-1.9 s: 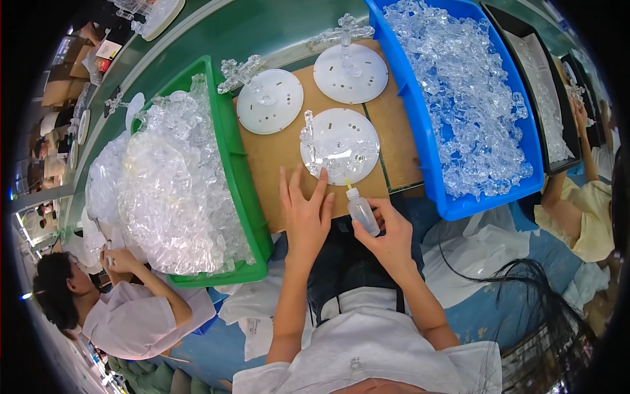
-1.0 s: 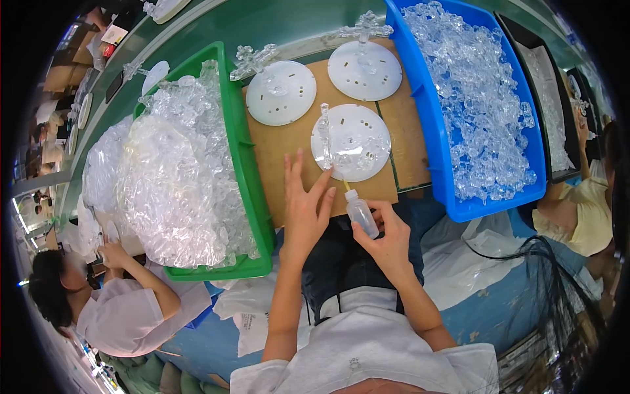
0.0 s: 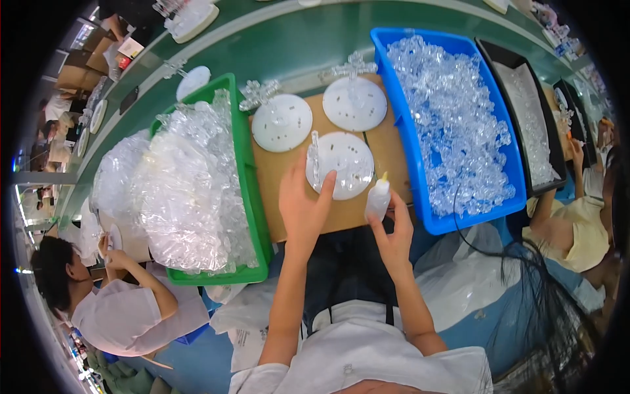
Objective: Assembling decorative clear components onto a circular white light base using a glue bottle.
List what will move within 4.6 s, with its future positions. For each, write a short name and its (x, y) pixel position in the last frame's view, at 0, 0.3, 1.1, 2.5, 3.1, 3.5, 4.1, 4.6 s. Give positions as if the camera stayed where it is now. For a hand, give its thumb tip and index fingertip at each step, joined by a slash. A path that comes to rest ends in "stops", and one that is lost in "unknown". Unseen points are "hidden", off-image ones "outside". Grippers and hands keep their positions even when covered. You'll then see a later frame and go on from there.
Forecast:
small glue bottle with yellow nozzle: (378, 200) (394, 155) stops
round white light base with clear cross: (340, 165) (321, 159) (347, 14) stops
round white light base with clear cross: (193, 83) (193, 83) (193, 83) (193, 83) (313, 189) (314, 181) stops
small clear plastic figurine: hidden hidden hidden hidden hidden (226, 82) (321, 196) (320, 212)
left hand: (326, 175)/(306, 155) (302, 142)/(294, 122) (247, 21)/outside (261, 192)/(258, 149) (344, 230)/(320, 207) (345, 228)/(316, 200) (319, 215)/(302, 186) (324, 220)/(304, 209)
right hand: (371, 211)/(388, 187) (378, 163)/(401, 143) (392, 245)/(408, 225) (418, 250)/(419, 231) (228, 107)/(215, 99) (235, 92)/(234, 79) (329, 217)/(323, 182) (321, 221)/(318, 197)

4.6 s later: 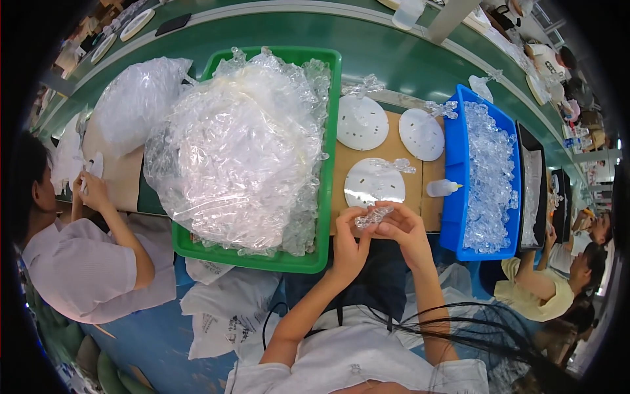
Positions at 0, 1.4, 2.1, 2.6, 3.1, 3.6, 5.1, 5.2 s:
small glue bottle with yellow nozzle: (441, 188) (441, 188) (441, 188) (441, 188) (441, 188) (441, 188) (404, 253) (402, 250)
round white light base with clear cross: (374, 184) (385, 195) (385, 197) (390, 191) (393, 192) (393, 192) (396, 187) (397, 187)
small clear plastic figurine: (372, 217) (383, 202) (379, 202) (387, 190) stops
small clear plastic ornament: hidden hidden hidden hidden (470, 168) (416, 229) (393, 203) (393, 203)
left hand: (373, 225)/(357, 209) (388, 249)/(388, 229) (380, 252)/(385, 223) (377, 238)/(382, 212) (372, 236)/(379, 211) (373, 245)/(382, 224) (375, 233)/(379, 206) (373, 230)/(380, 205)
right hand: (380, 226)/(378, 203) (384, 211)/(391, 196) (393, 223)/(402, 203) (462, 169)/(470, 157) (462, 169)/(468, 164) (422, 229)/(431, 231) (387, 259)/(403, 246) (385, 255)/(400, 244)

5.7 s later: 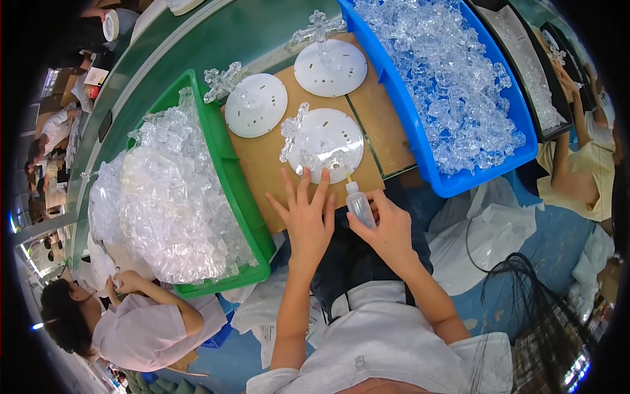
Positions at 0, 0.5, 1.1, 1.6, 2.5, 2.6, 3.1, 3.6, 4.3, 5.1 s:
small glue bottle with yellow nozzle: (359, 206) (355, 211) (349, 216) (334, 209) (328, 210) (327, 210) (331, 208) (331, 203) (374, 123) (377, 127)
round white light base with clear cross: (326, 145) (326, 145) (325, 145) (325, 146) (325, 146) (325, 146) (325, 146) (325, 146) (321, 145) outside
right hand: (351, 215)/(365, 199) (347, 221)/(359, 205) (343, 226)/(355, 210) (327, 222)/(340, 205) (325, 222)/(337, 206) (324, 221)/(337, 206) (328, 220)/(342, 204) (327, 214)/(342, 199) (362, 135)/(386, 114) (409, 229)/(417, 199)

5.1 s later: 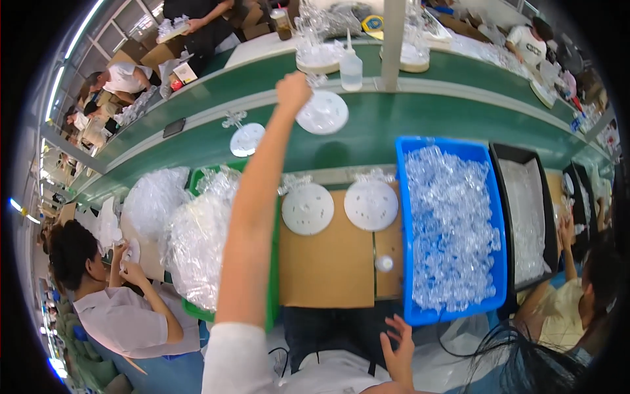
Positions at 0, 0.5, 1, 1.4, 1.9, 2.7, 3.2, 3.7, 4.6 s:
round white light base with clear cross: (321, 112) (374, 134) (374, 134) (374, 134) (374, 134) (374, 134) (374, 134) (374, 134) hidden
round white light base with clear cross: (247, 139) (247, 139) (261, 93) (326, 276) (325, 267) (325, 267) (346, 263) (352, 264) (354, 267)
small clear plastic figurine: hidden hidden hidden hidden hidden (335, 287) (335, 270) (342, 270) (354, 273)
left hand: (303, 86)/(300, 83) (283, 105)/(284, 86) (245, 75)/(253, 64) (311, 253)/(316, 243) (297, 321)/(297, 311) (324, 298)/(322, 276) (346, 304)/(334, 283) (354, 306)/(344, 288) (348, 308)/(348, 290)
right hand: (381, 336)/(395, 317) (386, 342)/(391, 331) (386, 341)/(389, 331) (422, 327)/(422, 320) (266, 217)/(260, 206) (335, 299)/(333, 286) (327, 273)/(339, 263) (334, 272)/(347, 267) (345, 272)/(360, 263)

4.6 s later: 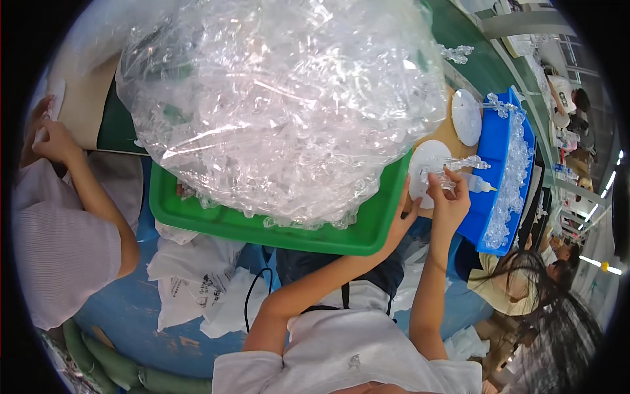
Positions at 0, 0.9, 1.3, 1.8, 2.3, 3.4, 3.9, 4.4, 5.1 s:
round white light base with clear cross: (430, 171) (431, 168) (431, 166) (427, 163) (428, 165) (430, 167) (440, 173) (443, 175) (436, 175)
small clear plastic figurine: (438, 179) (436, 175) (435, 176) (427, 170) (431, 167) (442, 177) (458, 196) (457, 201) (449, 205)
right hand: (432, 175)/(443, 171) (427, 173)/(441, 171) (422, 170)/(437, 168) (417, 165)/(433, 160) (419, 163)/(436, 157) (431, 179)/(443, 164) (444, 201)/(456, 182) (441, 205)/(455, 188) (437, 206)/(443, 192)

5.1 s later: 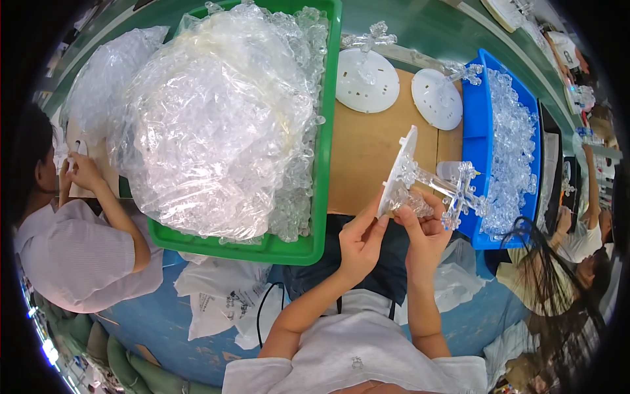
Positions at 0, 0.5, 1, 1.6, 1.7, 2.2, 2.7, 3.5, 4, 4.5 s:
small glue bottle with yellow nozzle: (449, 170) (449, 170) (449, 170) (449, 170) (449, 170) (449, 170) (449, 170) (449, 170) (422, 219) (419, 215)
round white light base with clear cross: (398, 173) (400, 173) (397, 170) (376, 153) (374, 152) (374, 152) (374, 152) (366, 150) (380, 158) (382, 158)
small clear plastic figurine: (412, 203) (415, 204) (412, 200) (353, 157) stops
small clear plastic ornament: hidden hidden hidden hidden hidden (483, 172) (366, 182) (351, 167) stops
left hand: (384, 218)/(380, 189) (384, 220)/(381, 190) (378, 213)/(375, 183) (357, 222)/(357, 190) (355, 228)/(358, 199) (381, 233)/(392, 212) (377, 206)/(376, 181) (363, 210)/(359, 180) (380, 215)/(379, 186) (378, 217)/(379, 186)
right hand: (401, 207)/(412, 189) (400, 213)/(419, 191) (391, 205)/(412, 186) (371, 182)/(383, 162) (426, 195)/(435, 179) (499, 189)/(504, 178) (400, 194)/(409, 186) (428, 194)/(460, 185) (404, 228)/(420, 209) (401, 223)/(415, 205)

